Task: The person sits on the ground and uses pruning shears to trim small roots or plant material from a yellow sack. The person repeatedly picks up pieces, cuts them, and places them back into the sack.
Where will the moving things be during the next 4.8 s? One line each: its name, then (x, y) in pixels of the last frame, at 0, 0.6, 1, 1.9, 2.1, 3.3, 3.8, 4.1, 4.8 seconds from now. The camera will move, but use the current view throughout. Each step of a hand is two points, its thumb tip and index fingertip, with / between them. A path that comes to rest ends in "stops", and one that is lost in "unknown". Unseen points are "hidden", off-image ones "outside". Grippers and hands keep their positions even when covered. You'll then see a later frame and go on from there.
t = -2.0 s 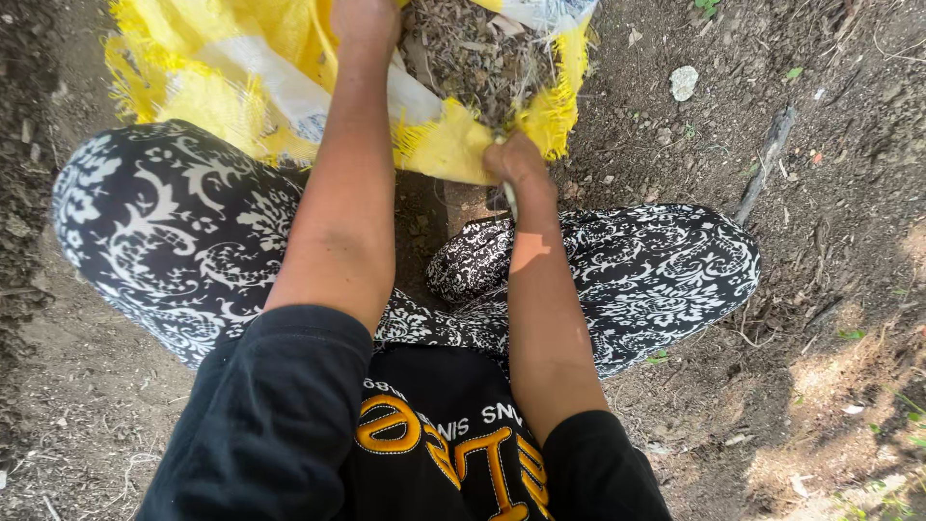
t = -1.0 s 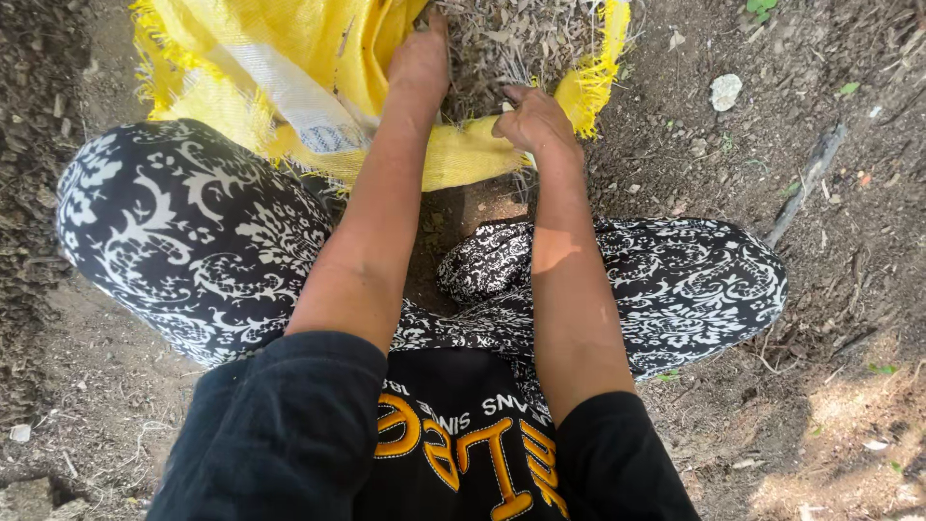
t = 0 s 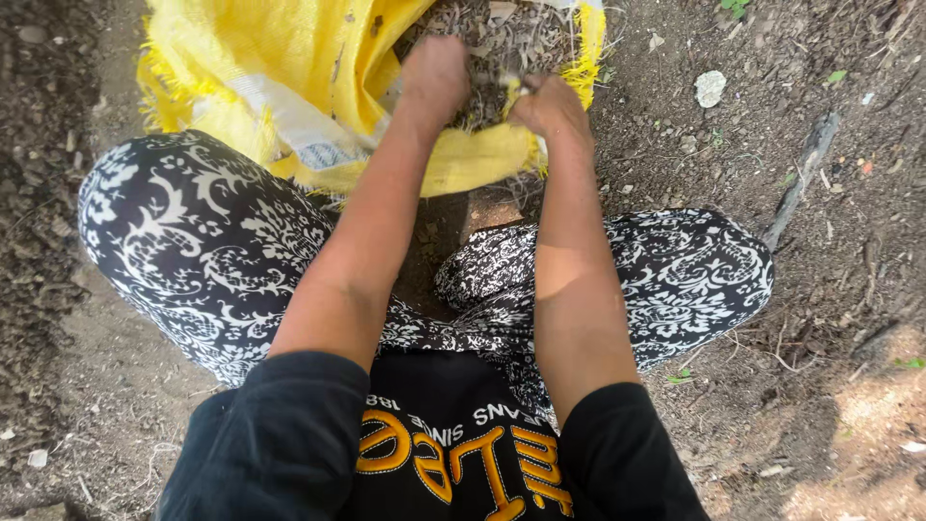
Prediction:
yellow woven sack: (369, 75) (348, 24) (318, 90) (318, 90) (318, 90) (318, 90) (325, 32) (334, 27) (334, 27)
white-handled pruning shears: (524, 93) (534, 107) (509, 64) outside (477, 8) (461, 35) outside (473, 16) (452, 40)
bunch of dried leaves and stems: hidden hidden (460, 34) outside outside (403, 45) hidden hidden hidden
left hand: (455, 78)/(454, 73) (463, 58)/(467, 45) (476, 86)/(483, 73) outside outside (421, 22)/(414, 16) (412, 103)/(411, 94) (423, 57)/(417, 45) (470, 15)/outside
right hand: (510, 117)/(526, 76) (512, 117)/(531, 76) (490, 72)/(510, 16) (477, 38)/outside (450, 33)/outside (470, 43)/outside (530, 20)/outside (483, 8)/outside outside

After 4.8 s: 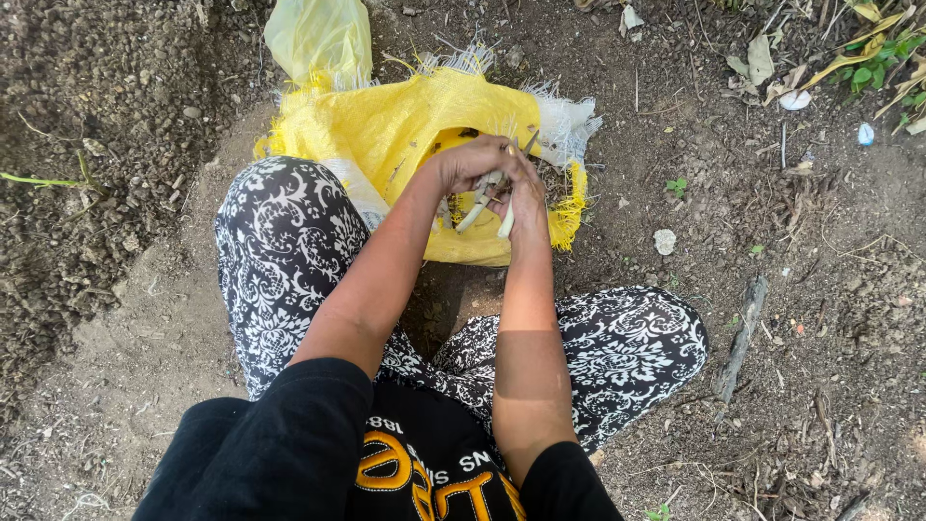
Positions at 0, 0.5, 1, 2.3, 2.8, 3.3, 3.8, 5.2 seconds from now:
white-handled pruning shears: (499, 185) (494, 178) (522, 190) (504, 198) (506, 201) (505, 201) (498, 204) (493, 206)
bunch of dried leaves and stems: hidden hidden (513, 163) (487, 133) (489, 144) (492, 157) (478, 159) (476, 162)
left hand: (515, 171)/(521, 164) (484, 112)/(485, 140) (506, 141)/(519, 150) (494, 139)/(495, 132) (492, 153)/(490, 141) (494, 162)/(496, 158) (481, 161)/(486, 155) (481, 165)/(483, 157)
right hand: (514, 154)/(512, 155) (481, 173)/(492, 157) (500, 166)/(545, 150) (480, 207)/(497, 182) (485, 209)/(510, 179) (485, 208)/(504, 180) (479, 213)/(497, 189) (475, 217)/(496, 194)

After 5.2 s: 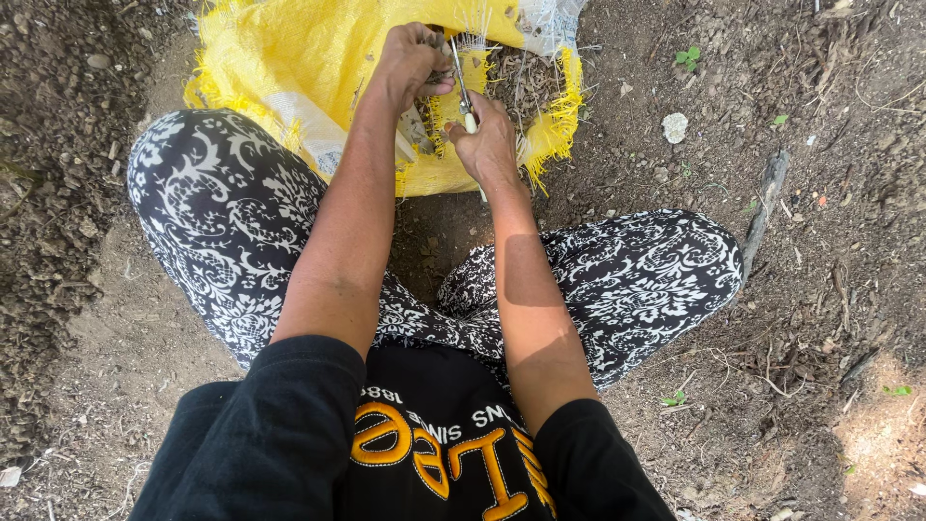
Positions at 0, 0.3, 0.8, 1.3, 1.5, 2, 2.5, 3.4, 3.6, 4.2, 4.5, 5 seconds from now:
bunch of dried leaves and stems: (438, 55) (438, 53) (437, 55) (435, 52) (434, 54) (437, 58) (430, 63) (433, 70) (435, 67) (437, 66) (436, 70) (433, 74)

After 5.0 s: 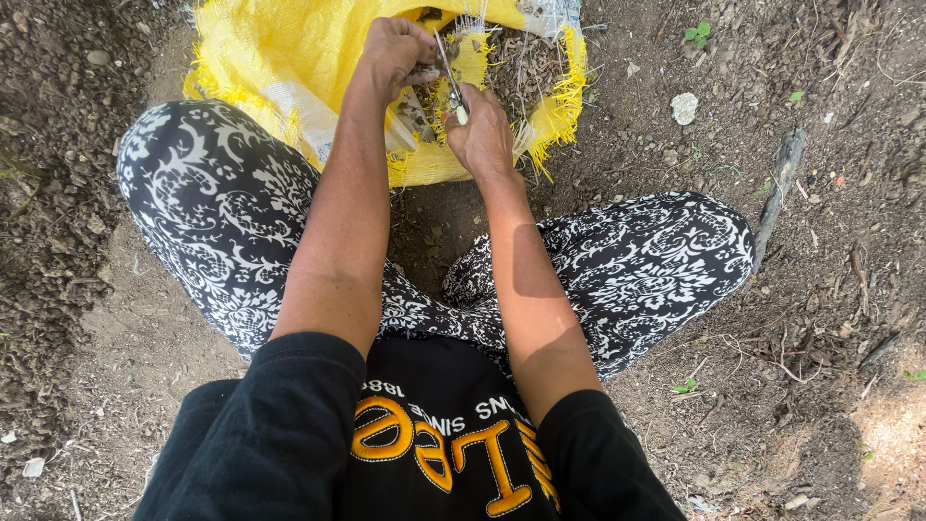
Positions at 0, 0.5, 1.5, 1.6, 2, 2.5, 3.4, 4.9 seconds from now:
white-handled pruning shears: (457, 103) (456, 103) (446, 108) (448, 108) (453, 106) (441, 108) (446, 106) (437, 109)
bunch of dried leaves and stems: (430, 61) (430, 62) (423, 50) (426, 50) (430, 48) (421, 44) (431, 49) (420, 42)
left hand: (432, 51)/(432, 41) (435, 57)/(434, 45) outside/(434, 23) outside/(437, 23) outside/(437, 20) outside/(426, 19) outside/(438, 26) outside/(407, 6)
right hand: (451, 121)/(461, 89) (463, 131)/(466, 87) (448, 126)/(457, 83) (450, 124)/(459, 86) (450, 122)/(459, 98) (438, 130)/(449, 89) (448, 128)/(454, 93) (456, 139)/(451, 95)

